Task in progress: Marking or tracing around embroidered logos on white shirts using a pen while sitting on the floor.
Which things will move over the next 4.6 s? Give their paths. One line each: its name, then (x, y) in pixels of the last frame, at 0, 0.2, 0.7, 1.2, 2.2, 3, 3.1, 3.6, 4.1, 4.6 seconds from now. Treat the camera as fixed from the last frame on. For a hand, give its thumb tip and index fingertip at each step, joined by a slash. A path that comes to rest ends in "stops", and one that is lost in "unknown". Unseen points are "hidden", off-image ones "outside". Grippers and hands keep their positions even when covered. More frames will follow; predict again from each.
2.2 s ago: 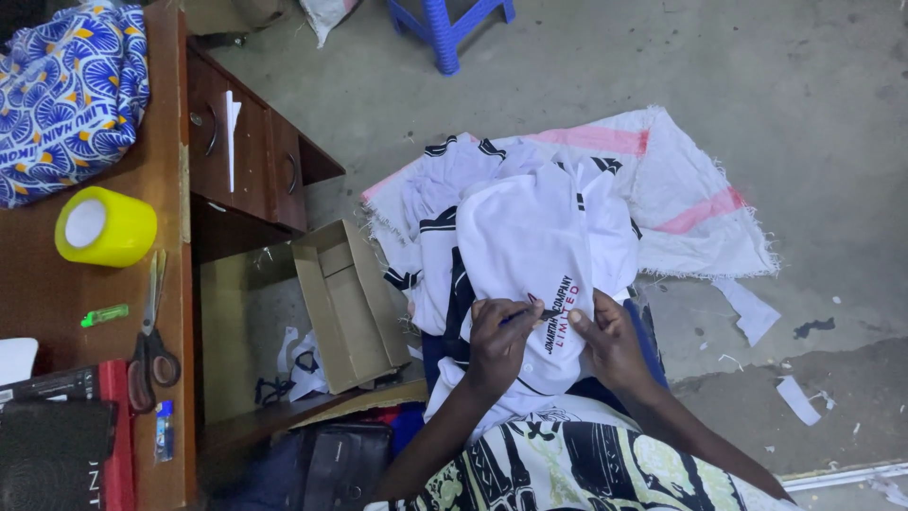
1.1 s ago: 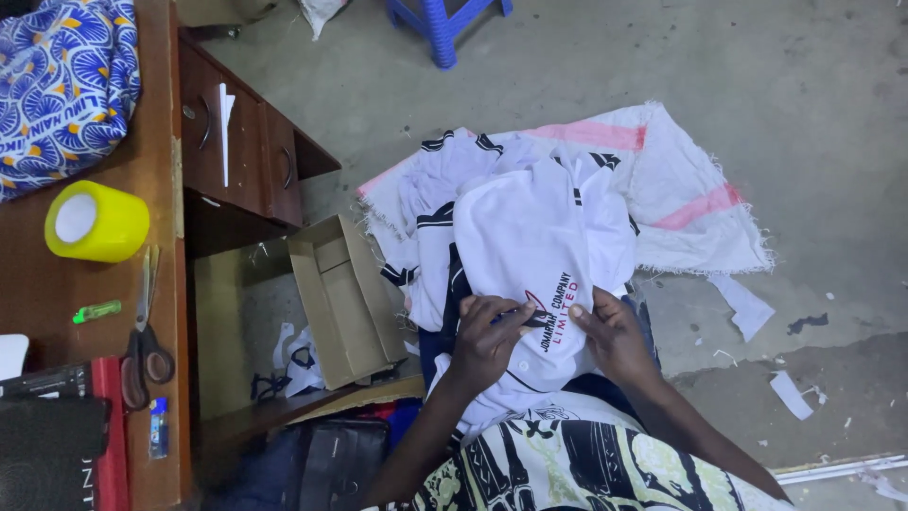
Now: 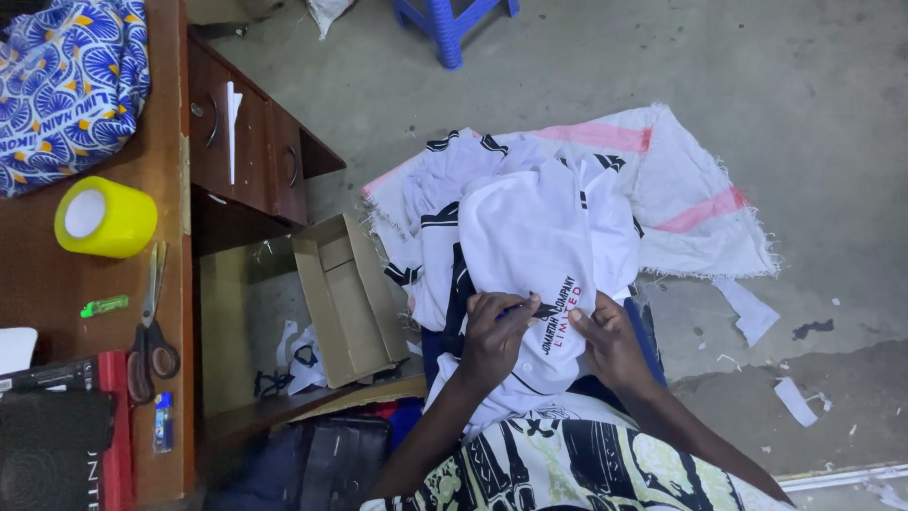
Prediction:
small dark thread snips: (531, 309) (531, 311) (537, 308) (545, 301) (547, 297) (542, 300) (543, 299) (546, 298) (555, 298) (555, 302)
left hand: (534, 316)/(541, 298) (534, 316)/(544, 302) (543, 318)/(549, 293) (549, 310)/(556, 283) (549, 308)/(556, 282) (549, 309)/(557, 289) (548, 307)/(555, 286) (552, 304)/(561, 286) (563, 308)/(567, 279) (561, 311)/(568, 286)
right hand: (569, 311)/(564, 303) (570, 312)/(567, 304) (587, 285)/(590, 286) (587, 290)/(597, 286) (582, 290)/(590, 287) (584, 292)/(590, 292) (582, 295)/(590, 294) (583, 296)/(594, 292) (591, 293)/(597, 302) (589, 296)/(599, 308)

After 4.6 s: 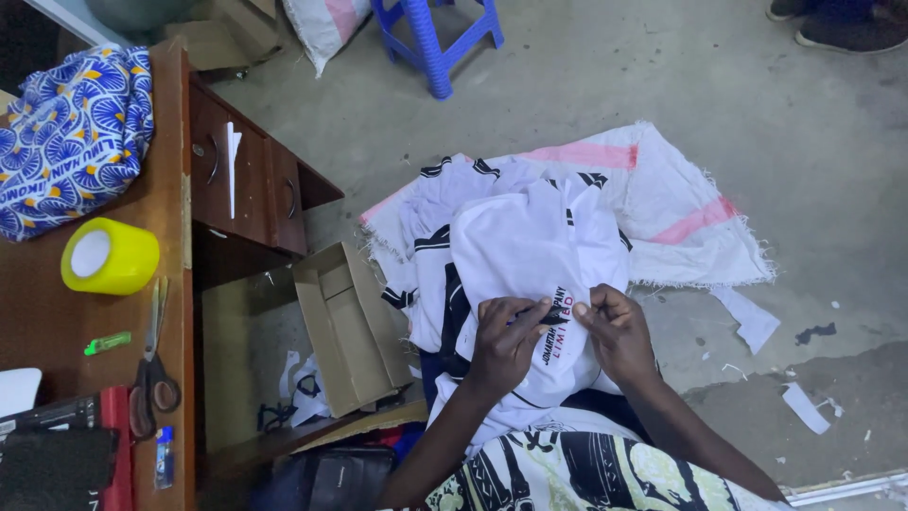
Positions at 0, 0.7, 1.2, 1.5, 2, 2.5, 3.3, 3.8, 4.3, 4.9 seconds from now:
small dark thread snips: (542, 315) (529, 316) (529, 314) (516, 304) (525, 267) (529, 314) (455, 232) (598, 438) hidden hidden
white polo shirt with embroidered logo: (535, 291) (534, 295) (530, 295) (530, 293) (576, 325) (594, 370) (588, 368) (508, 374) hidden hidden
white polo shirt with embroidered logo: (447, 192) (447, 192) (447, 192) (447, 192) (447, 192) (447, 192) (526, 202) (511, 330) (480, 349) (519, 339)
left hand: (548, 324)/(553, 299) (536, 317)/(542, 301) (538, 320)/(546, 301) (516, 314)/(522, 288) (528, 283)/(533, 237) (538, 321)/(555, 299) (462, 216)/(471, 208) (617, 471)/(625, 486) (340, 400)/(353, 396) (581, 429)/(592, 428)
right hand: (577, 308)/(588, 319) (564, 314)/(578, 326) (565, 317)/(581, 329) (566, 312)/(576, 328) (649, 402)/(638, 411) (582, 327)/(586, 284) (556, 365)/(548, 367) (671, 255)/(604, 258) (567, 391)/(570, 388) (601, 275)/(615, 241)

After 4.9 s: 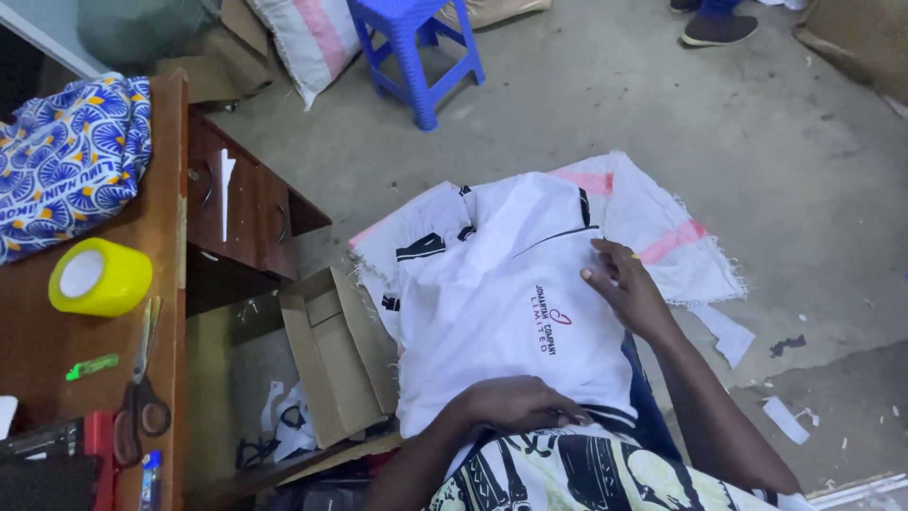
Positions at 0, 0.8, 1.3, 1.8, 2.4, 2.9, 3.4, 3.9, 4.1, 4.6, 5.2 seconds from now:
small dark thread snips: hidden (485, 328) (491, 334) (486, 312) (513, 348) (515, 352) (516, 344) (516, 343) (512, 341) (507, 345) (505, 337)
white polo shirt with embroidered logo: (511, 305) (489, 319) (451, 338) (472, 329) (473, 320) (476, 322) (475, 325) (472, 326) (462, 326) (465, 327) (434, 335)
left hand: (566, 421)/(578, 421) (516, 321)/(503, 330) (510, 335)/(504, 310) (507, 323)/(477, 282) (513, 360)/(508, 329) (516, 355)/(515, 330) (513, 361)/(509, 325) (514, 361)/(509, 325) (517, 357)/(511, 322) (512, 351)/(513, 323) (512, 348)/(502, 319)
right hand: (583, 275)/(596, 244) (606, 349)/(580, 330) (601, 365)/(589, 346) (602, 344)/(560, 337) (597, 316)/(581, 319) (596, 318)/(581, 321) (597, 324)/(580, 326) (598, 325)/(579, 324) (596, 326)/(575, 325) (598, 325)/(575, 325) (593, 327)/(580, 335)

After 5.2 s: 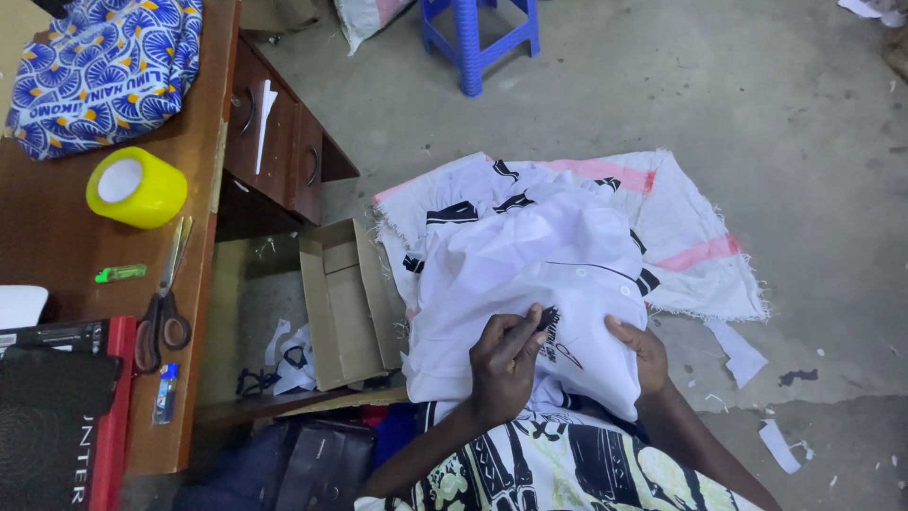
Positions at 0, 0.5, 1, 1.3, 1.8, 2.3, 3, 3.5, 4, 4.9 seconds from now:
small dark thread snips: (539, 324) (533, 316) (552, 329) (561, 353) (566, 349) (564, 352) (550, 347) stops
left hand: (543, 336)/(540, 306) (541, 326)/(535, 293) (559, 338)/(555, 309) (560, 365)/(558, 333) (567, 360)/(563, 326) (561, 360)/(559, 328) (559, 355)/(553, 327) stops
right hand: (617, 330)/(602, 335) (653, 324)/(599, 313) (636, 328)/(622, 315) (613, 333)/(612, 319) (614, 346)/(605, 324) (610, 347)/(612, 322) (612, 341)/(609, 321) (613, 350)/(608, 324) (611, 352)/(605, 328) (617, 328)/(594, 324)

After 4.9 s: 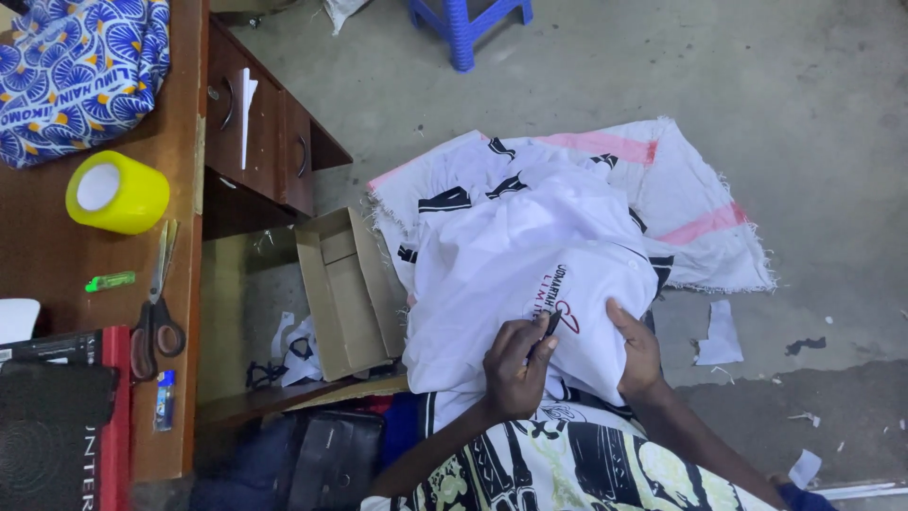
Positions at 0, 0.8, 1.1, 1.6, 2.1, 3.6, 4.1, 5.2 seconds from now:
left hand: (554, 340)/(548, 318) (548, 344)/(539, 314) (547, 345)/(540, 315) (548, 346)/(541, 315) (543, 344)/(536, 315) (565, 342)/(568, 318) (554, 329)/(555, 301) (545, 319)/(545, 298)
right hand: (616, 310)/(593, 305) (621, 311)/(596, 304) (621, 309)/(598, 304) (622, 312)/(597, 305) (622, 311)/(593, 306) (583, 322)/(583, 300) (610, 325)/(606, 300) (611, 327)/(600, 310)

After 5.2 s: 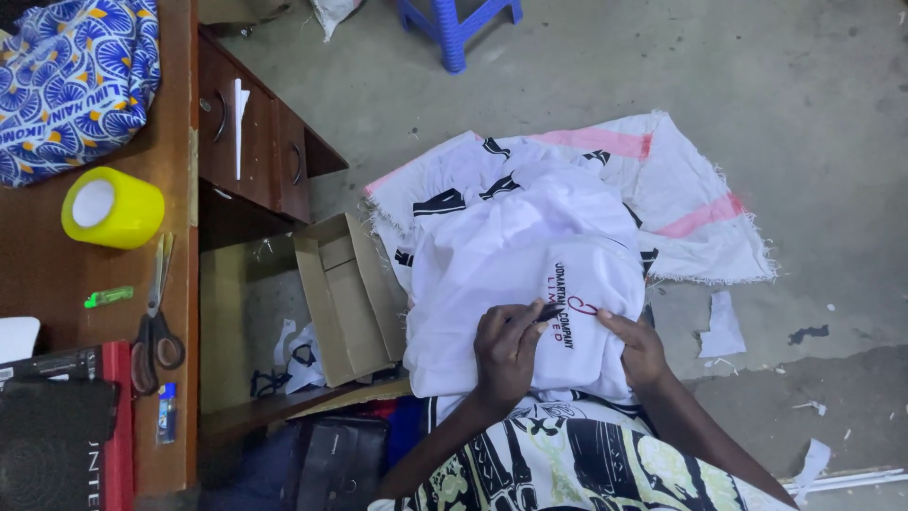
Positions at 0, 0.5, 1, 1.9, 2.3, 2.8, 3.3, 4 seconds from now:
small dark thread snips: (542, 315) (540, 337) (545, 334) (542, 333) (545, 334) (543, 332) stops
left hand: (543, 321)/(542, 300) (537, 350)/(538, 322) (540, 347)/(544, 324) (537, 345)/(537, 318) (540, 346)/(541, 319) (537, 345)/(538, 317) (544, 340)/(546, 318) (537, 332)/(542, 317)
right hand: (612, 325)/(601, 308) (612, 334)/(601, 303) (609, 312)/(592, 306) (609, 340)/(600, 311) (609, 343)/(600, 315) (607, 338)/(600, 313) (620, 313)/(601, 311) (603, 336)/(596, 313)

